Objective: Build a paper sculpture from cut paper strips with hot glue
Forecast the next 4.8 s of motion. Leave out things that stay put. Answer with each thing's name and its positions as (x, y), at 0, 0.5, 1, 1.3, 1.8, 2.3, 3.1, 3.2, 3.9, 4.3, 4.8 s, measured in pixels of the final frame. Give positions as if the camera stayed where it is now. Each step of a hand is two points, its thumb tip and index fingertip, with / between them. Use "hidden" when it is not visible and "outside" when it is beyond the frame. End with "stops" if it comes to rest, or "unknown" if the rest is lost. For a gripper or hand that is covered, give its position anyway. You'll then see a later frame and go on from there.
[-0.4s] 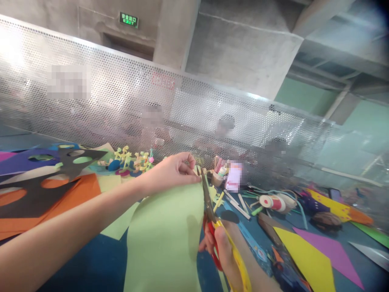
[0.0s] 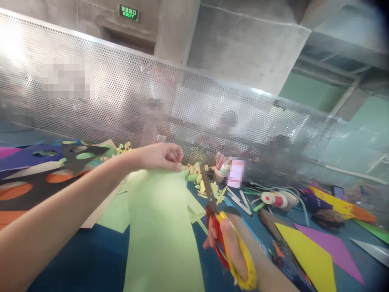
large light green paper sheet: (162, 234) (98, 231) (112, 227) stops
red and yellow scissors: (214, 213) (258, 208) (247, 217) (249, 218) (253, 219) stops
thin light green paper strip: (202, 226) (202, 226) (212, 234) (246, 266) (270, 285) (266, 277) (245, 276) (243, 275) (240, 289) (244, 281) (235, 287)
yellow paper stem on black round base: (221, 196) (221, 196) (221, 196) (221, 196) (224, 206) (219, 237) (214, 253) (214, 254) (214, 258) (210, 256) (217, 262)
left hand: (185, 170)/(180, 165) (133, 170)/(128, 167) (166, 220)/(168, 211) (184, 214)/(183, 217) (226, 197)/(225, 191) (217, 213)/(217, 216) (210, 228)/(212, 236) (210, 231)/(214, 233) (211, 232)/(213, 231) (209, 229)/(211, 222) (211, 234)/(213, 234)
right hand: (223, 216)/(216, 243) (254, 207)/(268, 217) (251, 212)/(253, 213) (220, 216)/(217, 197) (240, 203)/(240, 205) (229, 221)/(229, 228) (218, 235)/(219, 238) (218, 236)/(219, 240) (215, 247)/(219, 251) (220, 235)/(219, 236) (216, 239)/(217, 250)

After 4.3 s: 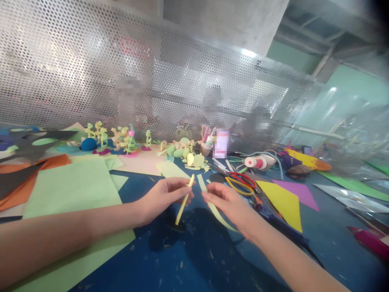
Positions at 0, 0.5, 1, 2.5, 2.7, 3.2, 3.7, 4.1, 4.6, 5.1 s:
thin light green paper strip: (223, 222) (213, 228) (221, 237) (205, 235) (205, 235) (205, 234) (205, 234) (205, 234) (214, 238) (220, 241)
yellow paper stem on black round base: (184, 203) (187, 204) (181, 193) (178, 203) (178, 203) (178, 204) (178, 204) (178, 204) (179, 202) (183, 201)
dark blue hot glue gun: (272, 219) (272, 219) (272, 219) (213, 213) (212, 214) (211, 213) (211, 213) (210, 213) (251, 205) (262, 217)
left hand: (191, 189)/(194, 185) (193, 192)/(195, 193) (187, 180)/(189, 183) (187, 189)/(186, 194) (187, 189)/(186, 195) (187, 189)/(186, 194) (188, 189)/(187, 195) (188, 190)/(187, 194) (189, 188)/(189, 194) (191, 189)/(191, 194)
right hand: (203, 193)/(203, 195) (198, 195)/(200, 205) (274, 207)/(273, 203) (210, 219)/(210, 227) (209, 220)/(211, 228) (210, 219)/(207, 219) (210, 219)/(208, 223) (211, 221)/(209, 222) (243, 218)/(240, 218) (258, 219)/(257, 209)

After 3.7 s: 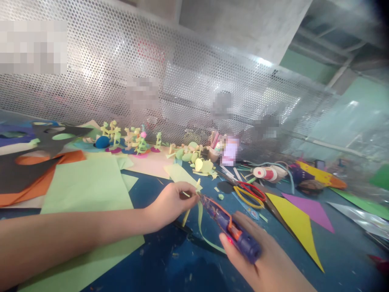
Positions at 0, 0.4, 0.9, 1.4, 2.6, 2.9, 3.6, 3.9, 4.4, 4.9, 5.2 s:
thin light green paper strip: (213, 244) (213, 244) (222, 250) (230, 254) (243, 240) (243, 241) (236, 244) (238, 246) (228, 250) (232, 250) (225, 252)
yellow paper stem on black round base: (188, 210) (189, 210) (190, 209) (194, 208) (199, 207) (198, 207) (197, 208) (206, 199) stops
dark blue hot glue gun: (230, 227) (230, 227) (273, 223) (278, 234) (291, 242) stops
left hand: (200, 197)/(198, 202) (200, 197)/(198, 201) (201, 196)/(200, 201) (204, 196)/(203, 202) (208, 198)/(207, 195) (208, 199)/(206, 191) (205, 200)/(206, 193) (208, 204)/(212, 195) (205, 202)/(212, 196) (205, 202)/(209, 198) (205, 202)/(209, 198)
right hand: (226, 232)/(223, 235) (226, 234)/(223, 235) (260, 234)/(255, 233) (271, 235)/(270, 224) (215, 190)/(210, 191) (215, 193)/(210, 190) (211, 194)/(210, 195) (216, 194)/(213, 195) (215, 195)/(211, 195) (211, 199)/(210, 194) (211, 198)/(210, 197)

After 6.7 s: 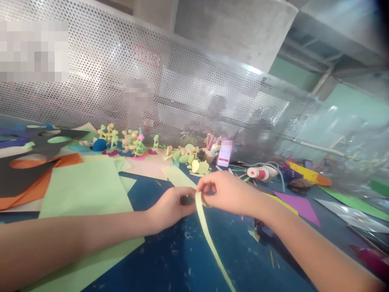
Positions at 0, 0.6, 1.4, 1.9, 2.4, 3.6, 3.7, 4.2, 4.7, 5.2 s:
thin light green paper strip: (210, 242) (207, 194) (207, 194) (213, 202) (213, 197) (235, 205) (240, 208) (248, 241) (260, 259) (231, 205)
yellow paper stem on black round base: (187, 200) (205, 199) (200, 191) (199, 192) (201, 192) (202, 190) (202, 190) (209, 202) (217, 207) (218, 208)
left hand: (199, 205)/(202, 204) (202, 200)/(204, 189) (199, 192)/(202, 184) (198, 193)/(202, 187) (201, 194)/(207, 189) (205, 187)/(208, 181) (205, 187)/(209, 183) (212, 201)/(217, 199) (215, 213)/(222, 205) (217, 215)/(224, 210)
right hand: (205, 197)/(199, 200) (210, 185)/(211, 189) (210, 197)/(206, 197) (212, 195)/(207, 197) (211, 195)/(208, 192) (223, 190)/(218, 186) (227, 192)/(221, 189) (225, 200)/(221, 190) (229, 207)/(226, 203) (233, 210)/(229, 203)

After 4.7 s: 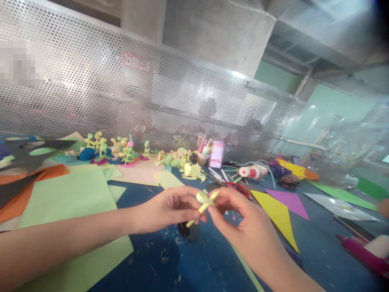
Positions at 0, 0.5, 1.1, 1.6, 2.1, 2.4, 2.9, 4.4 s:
thin light green paper strip: (240, 258) (215, 207) (246, 263) (229, 227) (220, 230) (220, 237) (221, 225) (176, 257)
yellow paper stem on black round base: (201, 210) (202, 211) (202, 212) (190, 201) (200, 199) (204, 209) (189, 206) (186, 219)
left hand: (199, 216)/(207, 208) (201, 218)/(209, 213) (201, 224)/(209, 211) (194, 197)/(196, 197) (185, 200)/(200, 195) (185, 212)/(203, 208) (195, 199)/(193, 199) (195, 218)/(197, 212)
right hand: (213, 208)/(209, 205) (216, 211)/(213, 205) (209, 208)/(210, 206) (224, 199)/(220, 195) (247, 212)/(242, 212) (239, 217)/(235, 217) (221, 210)/(218, 204) (191, 239)/(197, 249)

